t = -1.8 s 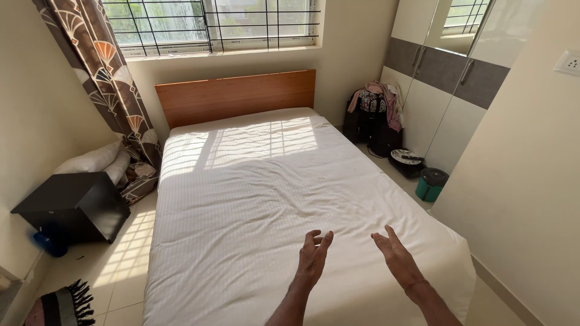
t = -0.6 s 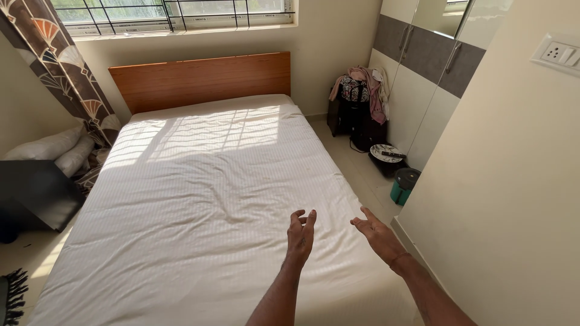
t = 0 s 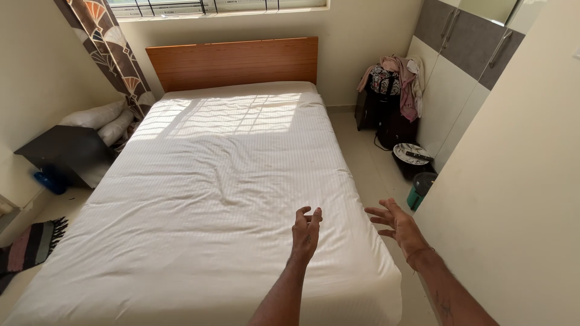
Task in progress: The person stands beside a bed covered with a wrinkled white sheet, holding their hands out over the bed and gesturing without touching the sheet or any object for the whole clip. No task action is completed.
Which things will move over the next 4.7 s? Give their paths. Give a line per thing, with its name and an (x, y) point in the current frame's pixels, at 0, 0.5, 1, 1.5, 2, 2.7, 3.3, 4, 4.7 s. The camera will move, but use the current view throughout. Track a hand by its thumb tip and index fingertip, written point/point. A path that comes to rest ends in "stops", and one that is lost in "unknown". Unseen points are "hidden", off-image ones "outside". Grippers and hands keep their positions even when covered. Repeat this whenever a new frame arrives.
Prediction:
white striped bed sheet: (222, 177) (222, 177) (222, 177) (222, 177) (222, 177) (273, 196) (289, 198) (274, 182) (275, 175)
left hand: (318, 210)/(310, 209) (362, 182)/(350, 187) (365, 183)/(352, 192) (380, 194)/(360, 203) (362, 233)/(349, 237) (377, 242)/(376, 232) (399, 241)/(385, 245) (348, 207)/(329, 194) (360, 212)/(336, 200)
right hand: (389, 198)/(380, 203) (421, 165)/(404, 177) (434, 158)/(416, 171) (422, 171)/(405, 184) (416, 188)/(407, 199) (376, 263)/(386, 278) (393, 289)/(395, 302) (362, 209)/(363, 224) (367, 229)/(375, 224)

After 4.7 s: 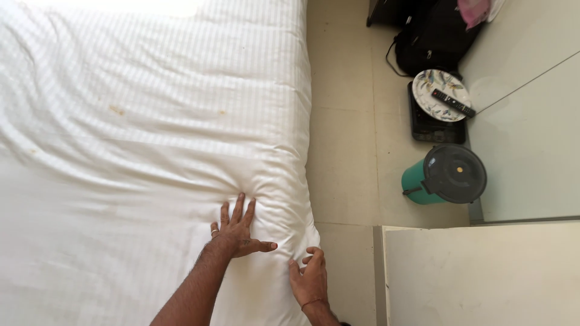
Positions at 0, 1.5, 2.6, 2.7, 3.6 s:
white striped bed sheet: (118, 145) (101, 74) stops
left hand: (277, 252)/(252, 201) outside outside outside unknown
right hand: (292, 263)/(311, 252) outside unknown

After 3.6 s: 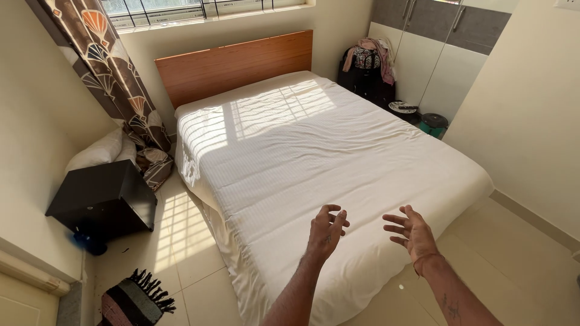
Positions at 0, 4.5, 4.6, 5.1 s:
crumpled white towel: hidden (43, 173) (49, 170) (90, 185)
left hand: (342, 211)/(338, 211) outside outside (36, 158)/(67, 169)
right hand: (407, 207)/(400, 209) (293, 132)/(291, 142) (288, 130)/(286, 139) (277, 124)/(273, 134)

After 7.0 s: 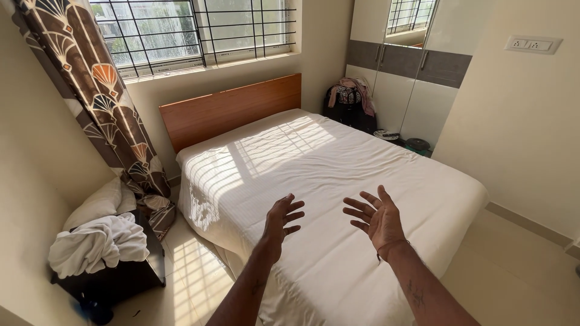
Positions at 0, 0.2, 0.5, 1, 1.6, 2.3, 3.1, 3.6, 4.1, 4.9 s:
left hand: (289, 196)/(294, 197) (298, 201)/(301, 202) (312, 209)/(313, 209) (315, 217)/(316, 218) (326, 223)/(326, 224) (358, 234)/(343, 221) (353, 229)/(342, 218) (352, 228)/(342, 219) (351, 226)/(342, 220) (351, 223)/(345, 219)
right hand: (381, 186)/(361, 192) (399, 195)/(375, 201) (417, 207)/(389, 212) (427, 213)/(396, 217) (437, 213)/(401, 216) (416, 231)/(411, 221) (408, 237)/(416, 237) (416, 235)/(423, 236) (422, 231)/(427, 241) (420, 238)/(429, 240)

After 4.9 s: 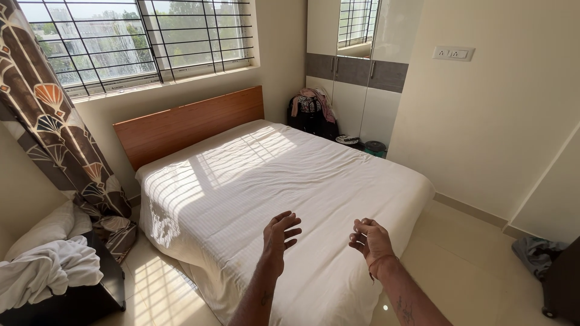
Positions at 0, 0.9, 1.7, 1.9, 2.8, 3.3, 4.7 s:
left hand: (292, 215)/(291, 213) (285, 207)/(284, 206) (345, 187)/(336, 188) (346, 185)/(337, 186) (310, 177)/(307, 181) (298, 174)/(304, 175) (357, 176)/(356, 179)
right hand: (356, 223)/(363, 225) (363, 199)/(350, 204) (411, 182)/(390, 190) (413, 182)/(391, 190) (371, 167)/(356, 174) (374, 173)/(354, 180) (357, 176)/(362, 200)

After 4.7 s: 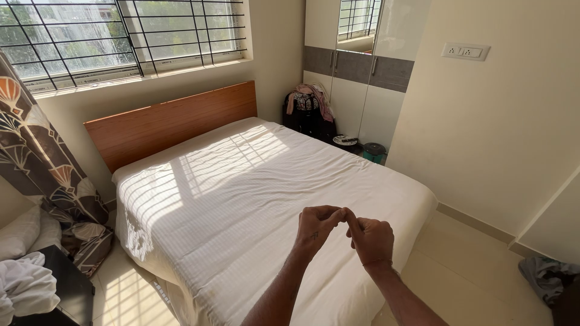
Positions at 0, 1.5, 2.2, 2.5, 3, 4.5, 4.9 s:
left hand: (343, 210)/(343, 212) (335, 214)/(339, 217) (310, 212)/(312, 218) (308, 213)/(309, 219) (309, 214)/(307, 218) (308, 214)/(298, 208) (315, 218)/(286, 190)
right hand: (344, 210)/(349, 240) (340, 218)/(349, 240) (348, 222)/(350, 220) (350, 218)/(356, 221) (348, 222)/(352, 222) (343, 227)/(348, 213) (333, 225)/(349, 199)

